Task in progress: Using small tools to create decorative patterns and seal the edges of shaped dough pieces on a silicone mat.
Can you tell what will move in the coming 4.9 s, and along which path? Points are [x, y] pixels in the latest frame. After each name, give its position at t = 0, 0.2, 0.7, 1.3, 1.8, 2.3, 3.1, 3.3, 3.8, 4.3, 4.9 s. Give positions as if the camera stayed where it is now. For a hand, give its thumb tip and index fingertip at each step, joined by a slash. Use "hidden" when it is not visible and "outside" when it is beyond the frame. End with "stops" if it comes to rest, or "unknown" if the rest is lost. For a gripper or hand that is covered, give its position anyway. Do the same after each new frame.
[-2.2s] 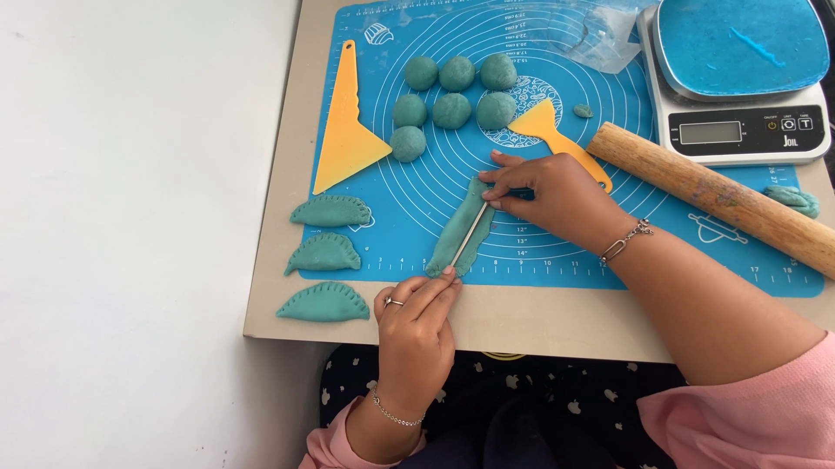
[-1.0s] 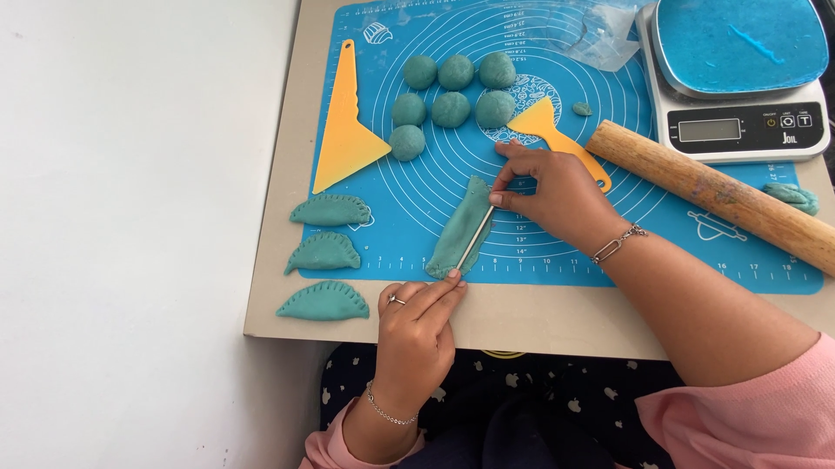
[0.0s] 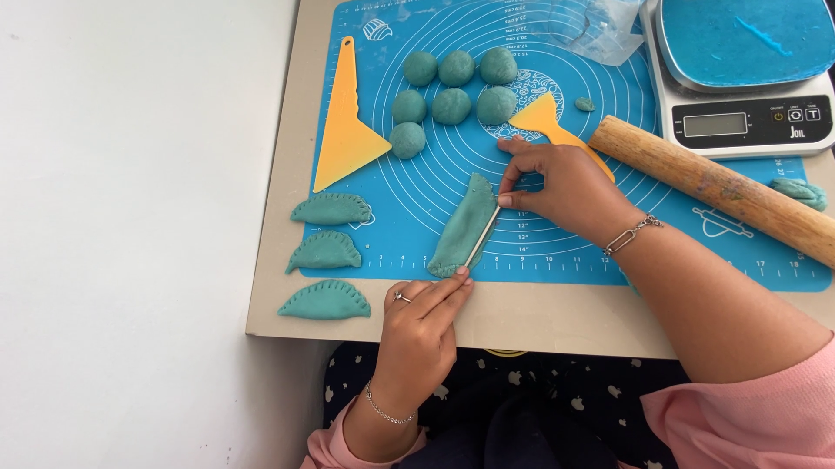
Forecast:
thin metal rod: [489, 225] [489, 226] [490, 226] [494, 224] [498, 227] [499, 230] [525, 241] [534, 236] [532, 236] [528, 268] [520, 245]
left hand: [445, 304]/[471, 278] [445, 307]/[473, 280] [446, 303]/[476, 275] [452, 304]/[480, 278] [454, 303]/[481, 278] [488, 302]/[479, 254] [540, 298]/[509, 236] [543, 281]/[506, 226] [532, 280]/[500, 228] [499, 299]/[486, 247] [509, 264]/[491, 215]
right hand: [500, 204]/[501, 196] [501, 205]/[501, 196] [501, 205]/[498, 194] [506, 205]/[503, 196] [523, 185]/[510, 199] [521, 189]/[512, 198] [555, 188]/[529, 186] [560, 191]/[535, 195] [569, 181]/[547, 186] [554, 207]/[544, 204] [557, 169]/[556, 141]

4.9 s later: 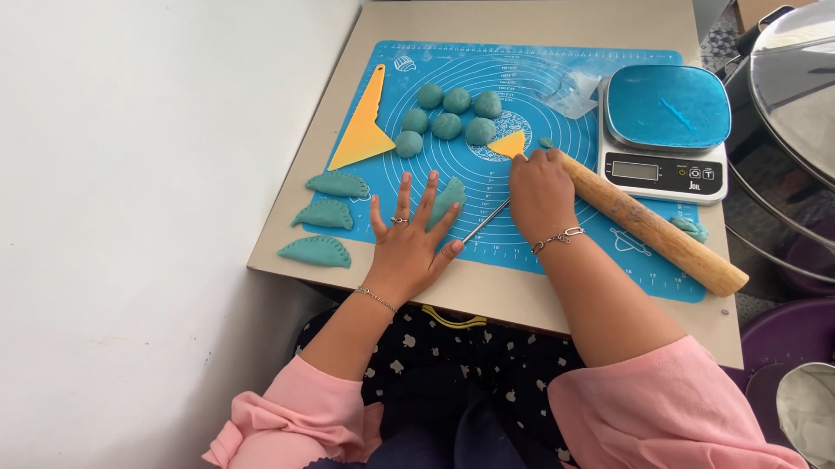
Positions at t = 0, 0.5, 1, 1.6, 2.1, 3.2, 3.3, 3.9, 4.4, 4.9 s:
small yellow scraper: [514, 149] [514, 149] [503, 148] [502, 133] [448, 129] [442, 140] [441, 141] [435, 146] [471, 140] [451, 142]
left hand: [464, 240]/[459, 206] [470, 242]/[465, 207] [424, 233]/[406, 199] [432, 248]/[417, 211] stops
right hand: [520, 187]/[522, 165] [519, 186]/[523, 155] [524, 176]/[528, 157] [520, 147]/[547, 131] [470, 138]/[476, 117] [466, 149]/[474, 127] [465, 150]/[472, 127] [455, 159]/[459, 141] [492, 149]/[494, 129] [477, 149]/[483, 130]

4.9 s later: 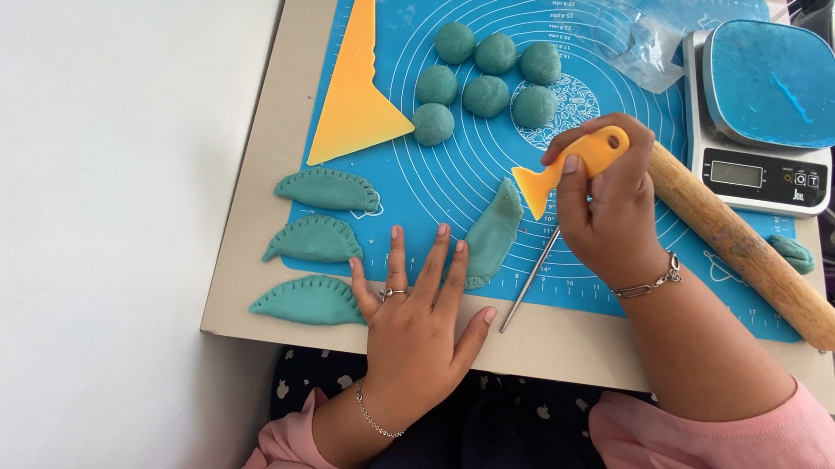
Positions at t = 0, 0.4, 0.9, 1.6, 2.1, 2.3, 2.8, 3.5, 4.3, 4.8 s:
small yellow scraper: [565, 167] [556, 168] [523, 169] [625, 145] [566, 167] [563, 168] [554, 172] [612, 157] [565, 196] [552, 207]
right hand: [564, 157]/[583, 131] [552, 160]/[572, 131] [510, 185]/[510, 165] [648, 121]/[666, 103] [568, 154]/[587, 118] [566, 156]/[584, 119] [536, 178]/[552, 146] [611, 154]/[624, 122] [552, 182]/[571, 164] [527, 205]/[551, 183]

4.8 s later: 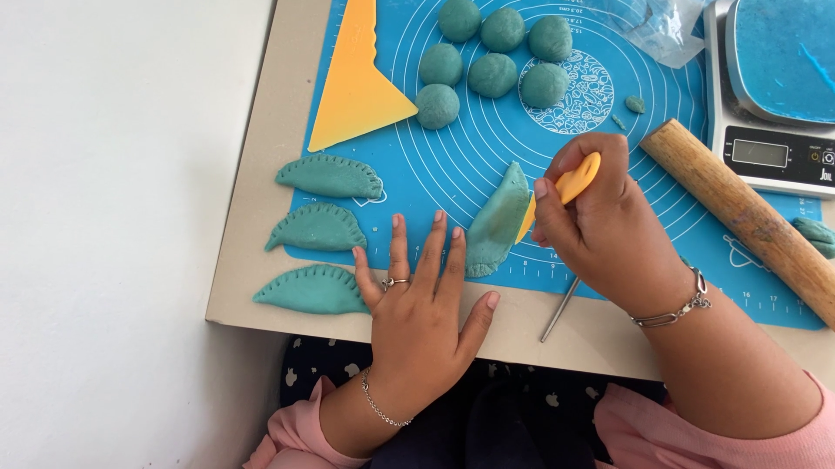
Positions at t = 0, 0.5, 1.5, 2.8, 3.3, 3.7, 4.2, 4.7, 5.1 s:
small yellow scraper: [561, 191] [559, 208] [634, 163] [544, 217] [534, 226] [527, 236] [521, 240] [511, 260] [541, 242]
left hand: [495, 295]/[463, 231] [494, 293]/[462, 231] [492, 292]/[459, 237] [444, 294]/[456, 257] [443, 297]/[455, 260] [439, 297]/[453, 261] [440, 298]/[455, 267] stops
right hand: [534, 189]/[561, 165] [536, 208]/[555, 187] [621, 143]/[637, 134] [523, 231]/[549, 189] [514, 238]/[540, 204] [504, 251]/[531, 221] [503, 255]/[529, 224] [493, 275]/[519, 253] [538, 245]/[545, 237]

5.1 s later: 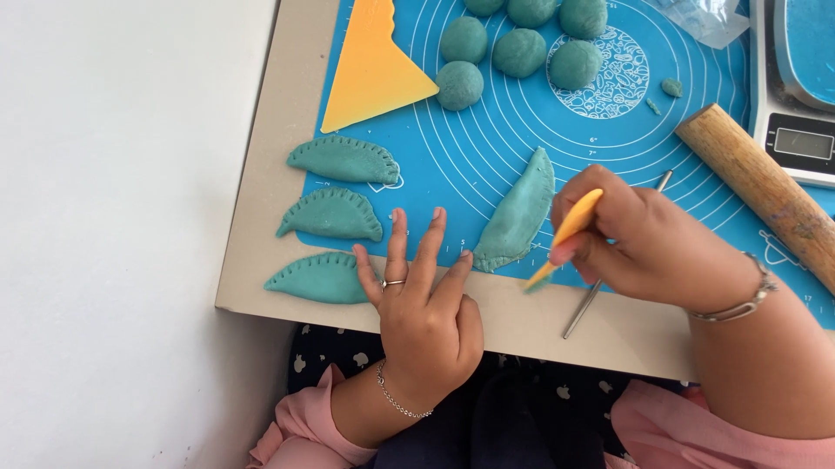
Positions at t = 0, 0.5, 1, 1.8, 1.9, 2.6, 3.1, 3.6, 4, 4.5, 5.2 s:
small yellow scraper: [568, 234] [582, 217] [571, 225] [597, 222] [622, 220] [580, 230] [579, 240] [610, 205] [573, 242] [538, 244] [560, 235]
left hand: [458, 293]/[476, 262] [458, 293]/[476, 260] [459, 293]/[478, 260] [459, 292]/[477, 259] [460, 292]/[478, 259] [459, 293]/[478, 260] [459, 294]/[478, 259] [466, 286]/[484, 245] [454, 283]/[477, 259] [446, 288]/[470, 262] [466, 289]/[471, 248]
right hand: [564, 238]/[572, 230] [571, 220]/[599, 201] [565, 230]/[578, 207] [594, 221]/[592, 217] [615, 226]/[618, 222] [572, 233]/[589, 213] [580, 241]/[570, 229] [604, 204]/[618, 198] [579, 239]/[567, 229] [542, 248]/[535, 230] [556, 239]/[560, 224]

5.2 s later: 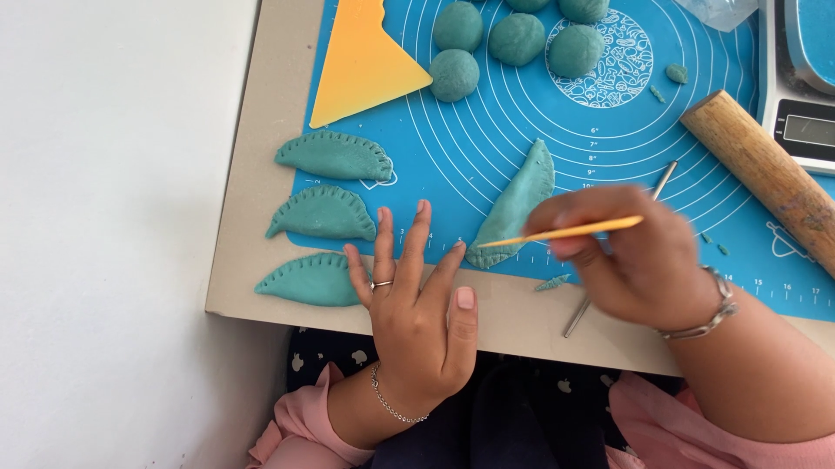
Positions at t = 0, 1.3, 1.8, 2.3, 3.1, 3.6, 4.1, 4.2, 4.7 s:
small yellow scraper: [561, 233] [553, 220] [539, 235] [531, 235] [511, 237] [562, 236] [591, 221] [581, 225] [570, 227]
left hand: [463, 291]/[468, 247] [445, 305]/[468, 242] [445, 306]/[466, 243] [448, 305]/[468, 245] [464, 302]/[484, 248] [474, 301]/[479, 248] [459, 300]/[471, 247] [456, 299]/[473, 247] [502, 311]/[479, 251]
right hand: [557, 238]/[561, 222] [560, 212]/[556, 205] [543, 228]/[541, 220] [533, 233]/[529, 222] [512, 240]/[503, 228] [564, 233]/[550, 238] [598, 218]/[589, 208] [594, 224]/[578, 211] [577, 220]/[561, 215]

